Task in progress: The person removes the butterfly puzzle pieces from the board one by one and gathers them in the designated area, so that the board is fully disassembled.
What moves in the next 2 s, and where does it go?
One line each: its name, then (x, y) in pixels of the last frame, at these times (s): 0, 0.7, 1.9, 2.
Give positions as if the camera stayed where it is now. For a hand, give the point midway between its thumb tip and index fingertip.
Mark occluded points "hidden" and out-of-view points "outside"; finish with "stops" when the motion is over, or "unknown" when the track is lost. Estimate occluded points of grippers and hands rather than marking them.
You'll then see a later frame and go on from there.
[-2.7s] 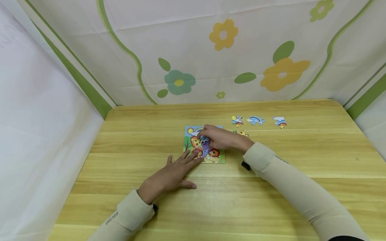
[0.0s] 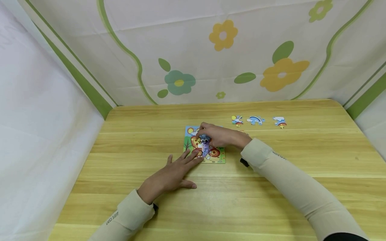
purple butterfly face puzzle piece: (205, 141) (205, 140) (207, 137) (212, 135)
right hand: (203, 142) (203, 141) (206, 135) (208, 134)

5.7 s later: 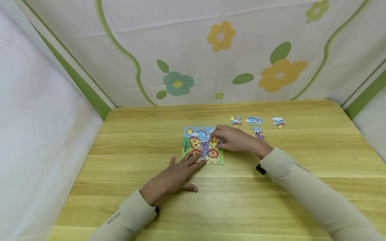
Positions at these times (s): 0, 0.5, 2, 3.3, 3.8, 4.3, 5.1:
yellow spotted wing puzzle piece: (214, 143) (214, 143) (214, 142) (214, 143) (214, 143) (220, 140) (271, 133)
right hand: (214, 143) (212, 145) (211, 146) (211, 147) (212, 146) (217, 142) (270, 133)

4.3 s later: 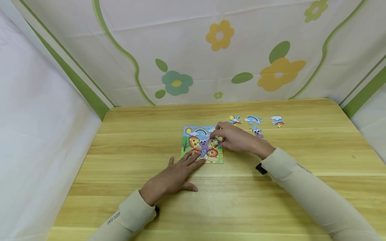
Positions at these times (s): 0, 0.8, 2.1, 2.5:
yellow spotted wing puzzle piece: (219, 139) (270, 132) (279, 135) (276, 135)
right hand: (217, 141) (269, 132) (279, 137) (271, 134)

